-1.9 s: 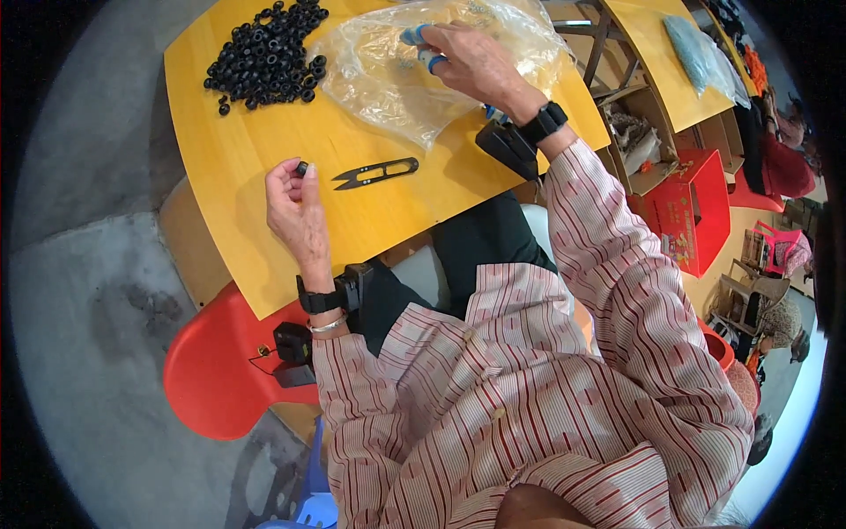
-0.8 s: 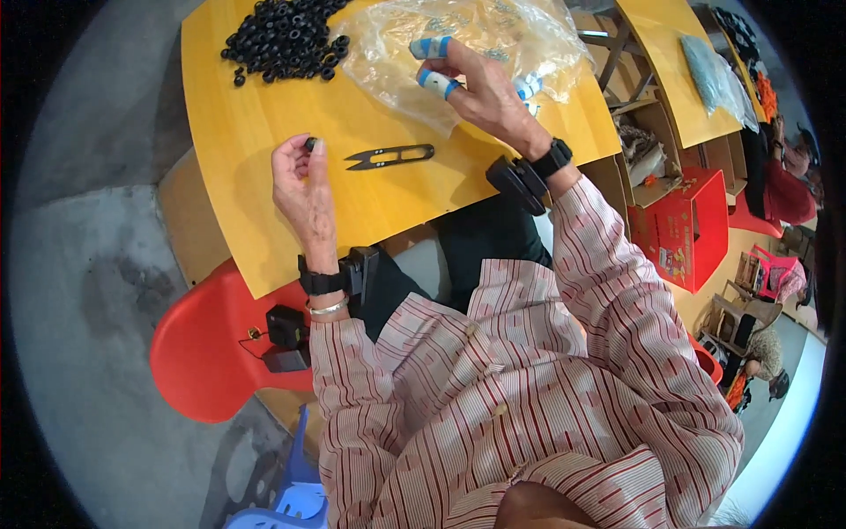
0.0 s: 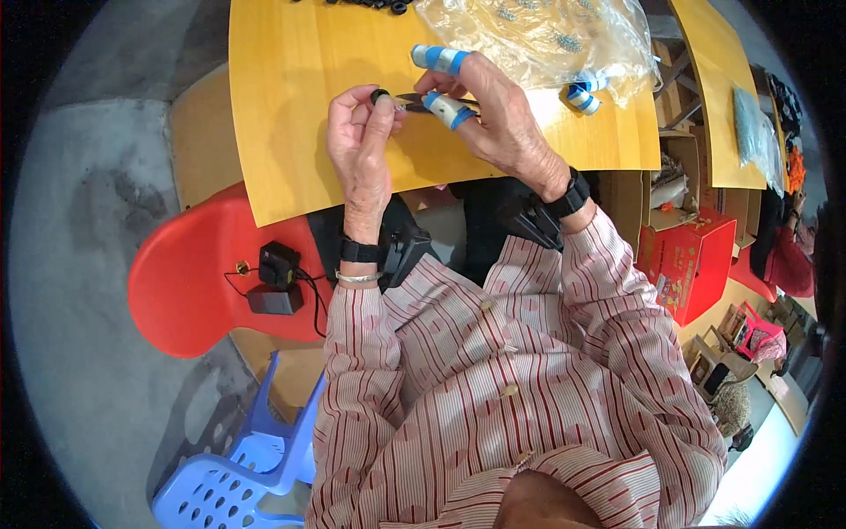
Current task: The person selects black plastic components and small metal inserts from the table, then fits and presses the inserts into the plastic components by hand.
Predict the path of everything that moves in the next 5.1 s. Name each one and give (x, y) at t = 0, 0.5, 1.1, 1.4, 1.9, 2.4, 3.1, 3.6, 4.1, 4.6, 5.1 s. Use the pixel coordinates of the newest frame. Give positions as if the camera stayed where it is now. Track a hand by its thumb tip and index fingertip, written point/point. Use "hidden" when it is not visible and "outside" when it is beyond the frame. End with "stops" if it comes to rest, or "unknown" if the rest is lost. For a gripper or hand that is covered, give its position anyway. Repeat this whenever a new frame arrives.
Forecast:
black plastic cap: (379, 97) (391, 106) (395, 112) (391, 108) (397, 112) (398, 111) (398, 110) (406, 105) stops
left hand: (389, 105)/(377, 88) (393, 115)/(384, 96) (400, 122)/(391, 100) (389, 119)/(386, 94) (395, 112)/(397, 94) (395, 109)/(400, 90) (401, 118)/(397, 100) (407, 113)/(405, 97) stops
right hand: (434, 109)/(432, 85) (429, 109)/(422, 67) (439, 111)/(435, 68) (430, 105)/(424, 71) (419, 113)/(413, 85) (451, 121)/(426, 96) (487, 67)/(469, 45) (417, 17)/outside (420, 31)/(394, 16) (427, 32)/(414, 16) (421, 30)/(395, 10)

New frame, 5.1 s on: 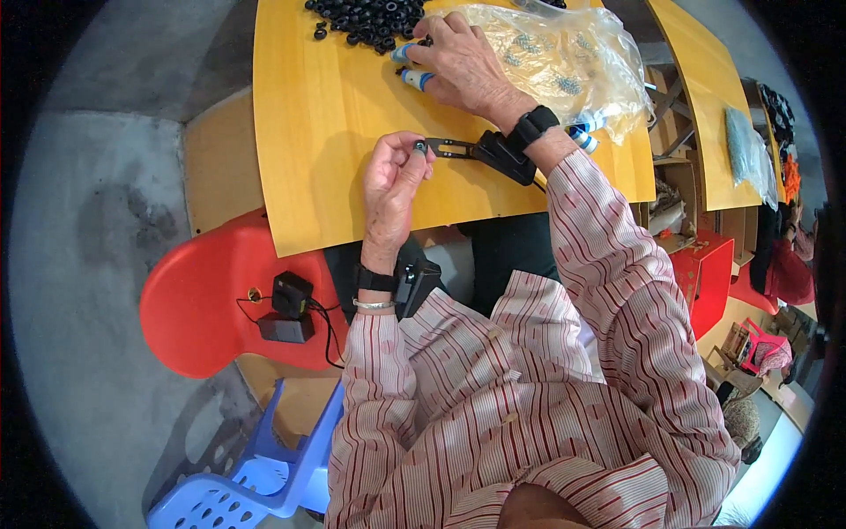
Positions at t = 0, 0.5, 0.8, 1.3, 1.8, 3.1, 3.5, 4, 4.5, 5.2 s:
black plastic cap: (420, 147) (403, 143) (403, 139) (399, 137) (408, 141) (425, 144) (426, 149) (455, 181) (515, 246) (535, 270)
small black plastic plunger: (399, 70) (406, 109) (411, 142) (416, 145) (423, 149) hidden (431, 146) (480, 172) (543, 257) hidden
left hand: (421, 154)/(419, 137) (406, 151)/(400, 135) (403, 146)/(397, 132) (402, 144)/(396, 131) (411, 147)/(403, 132) (422, 150)/(428, 137) (431, 158)/(428, 139) (460, 191)/(462, 167) (516, 263)/(514, 230) (540, 285)/(538, 258)
right hand: (435, 74)/(411, 54) (445, 104)/(430, 83) (452, 164)/(438, 140) (433, 167)/(423, 132) (437, 156)/(431, 129) (441, 141)/(434, 110) (444, 141)/(439, 108) (498, 168)/(487, 122) (566, 255)/(557, 196) (571, 281)/(573, 229)

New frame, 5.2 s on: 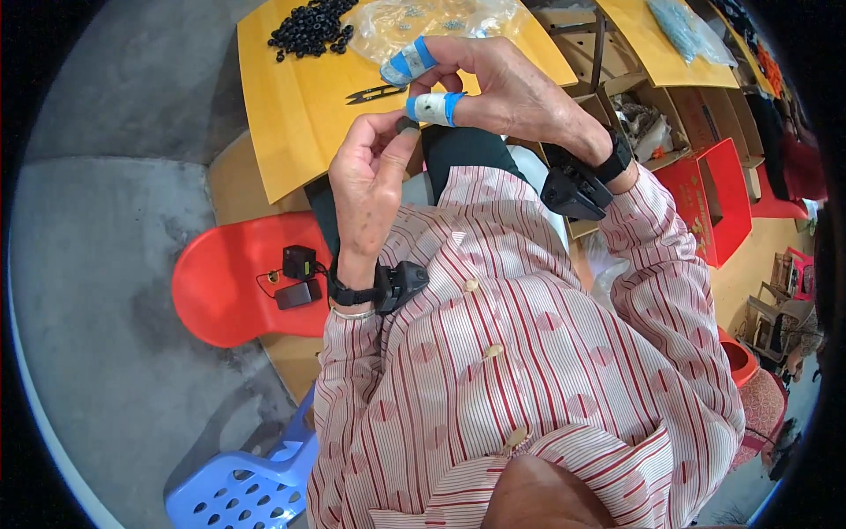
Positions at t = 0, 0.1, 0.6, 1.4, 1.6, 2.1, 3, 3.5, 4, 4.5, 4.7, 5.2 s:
black plastic cap: (407, 126) (409, 126) (415, 130) (413, 126) (412, 125) (410, 122) (430, 122) (448, 133) (450, 133) (451, 132) (452, 143) (452, 156)
small black plastic plunger: hidden hidden hidden hidden hidden (408, 109) (427, 115) hidden hidden hidden (453, 130) (452, 145)
left hand: (413, 134)/(410, 118) (414, 135)/(411, 119) (415, 138)/(411, 125) (420, 132)/(422, 126) (416, 133)/(422, 120) (400, 123)/(416, 113) (422, 126)/(437, 122) (433, 138)/(445, 130) (431, 132)/(444, 128) (439, 128)/(440, 115) (474, 175)/(447, 101) (473, 200)/(450, 116)
right hand: (421, 111)/(405, 75) (421, 112)/(403, 75) (437, 114)/(429, 89) (436, 117)/(421, 89) (448, 130)/(435, 101) (450, 120)/(427, 84) (453, 147)/(432, 105) (455, 153)/(450, 118) (452, 154)/(459, 120) (455, 154)/(460, 120) (456, 164)/(458, 125) (459, 183)/(460, 140)

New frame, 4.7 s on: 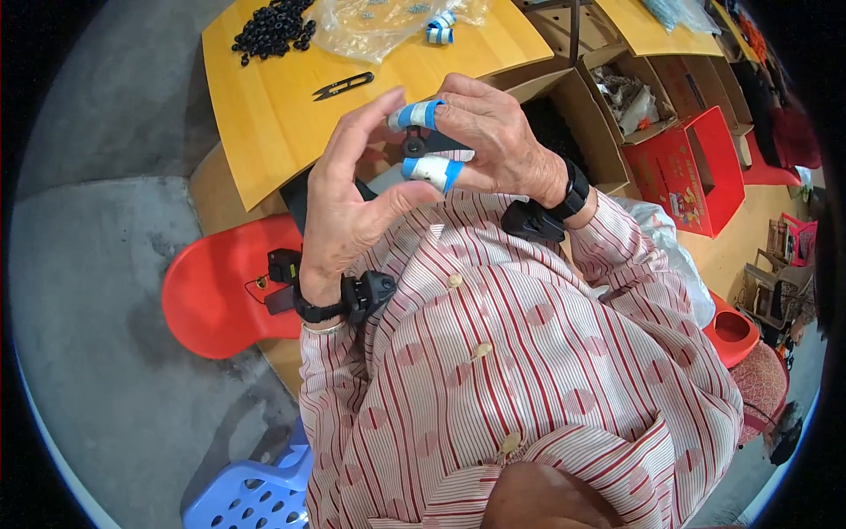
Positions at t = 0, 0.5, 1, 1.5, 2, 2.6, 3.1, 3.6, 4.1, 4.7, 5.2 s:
black plastic cap: (414, 145) (414, 163) (412, 171) (414, 163) (437, 137) (536, 105) hidden hidden hidden hidden hidden
black plastic cap: (245, 61) (245, 61) (245, 61) (245, 61) (245, 61) (245, 61) (245, 61) (245, 61) (238, 69) (247, 95) (299, 125)
small black plastic plunger: (414, 131) (412, 150) hidden hidden hidden hidden hidden hidden hidden hidden hidden
left hand: (439, 183)/(403, 101) (442, 209)/(406, 119) (439, 208)/(413, 132) (438, 198)/(412, 125) (416, 191)/(396, 138) (391, 206)/(392, 173) (307, 157)/(307, 142) (238, 87)/(235, 84) (238, 70)/(230, 61) (249, 88)/(245, 84) (294, 113)/(294, 112)
right hand: (421, 168)/(419, 126) (426, 190)/(422, 144) (425, 193)/(422, 155) (425, 186)/(429, 153) (440, 158)/(429, 115) (511, 101)/(513, 77) (581, 134)/(579, 120) (588, 160)/(582, 146) (611, 140)/(608, 125) (439, 10)/outside (396, 18)/(381, 8)

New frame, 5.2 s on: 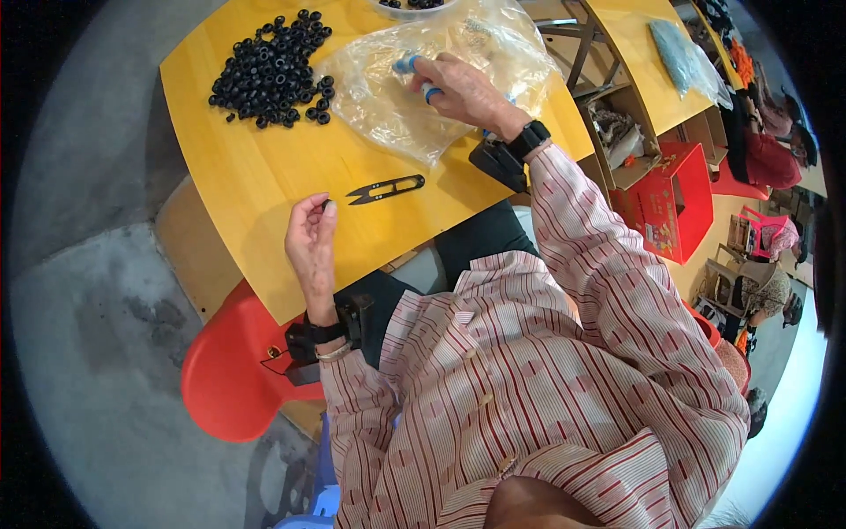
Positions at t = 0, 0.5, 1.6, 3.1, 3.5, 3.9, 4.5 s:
black plastic cap: (326, 204) (329, 203) (346, 220) (365, 218) (355, 217) (347, 216) (357, 212)
small metal spring: hidden hidden (374, 193) (360, 227) (350, 223) (342, 221) (349, 217)
left hand: (334, 205)/(327, 197) (333, 207)/(325, 197) (328, 244)/(342, 214) (337, 235)/(358, 221) (351, 234)/(354, 222) (342, 227)/(343, 214) (348, 224)/(347, 211)
right hand: (434, 93)/(419, 78) (428, 72)/(408, 60) (397, 182)/(373, 160) (408, 228)/(343, 229) (389, 243)/(354, 233) (362, 130)/(337, 118) (254, 118)/(229, 121)

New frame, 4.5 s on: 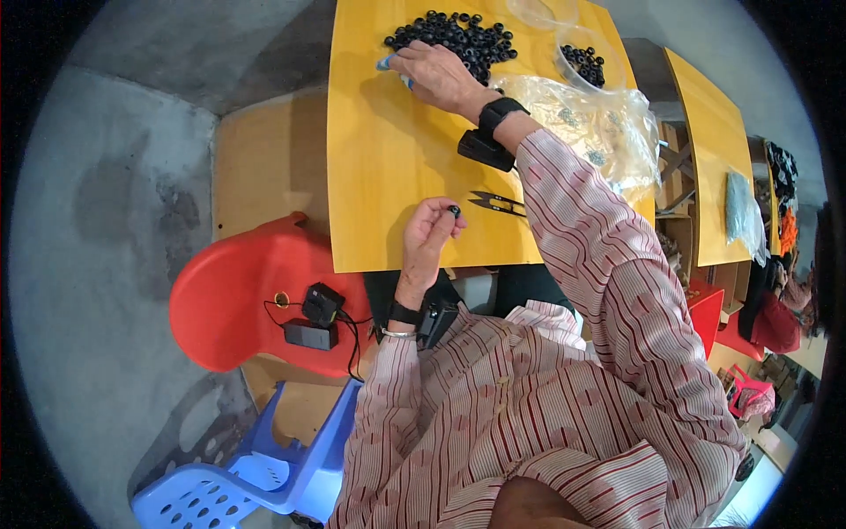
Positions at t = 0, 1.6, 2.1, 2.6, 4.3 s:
black plastic cap: (453, 210) (429, 204) (423, 198) (434, 201) (475, 209)
small metal spring: (455, 209) hidden hidden hidden (477, 206)
left hand: (451, 214)/(454, 204) (427, 209)/(428, 198) (423, 203)/(424, 194) (430, 204)/(434, 195) (474, 213)/(468, 200)

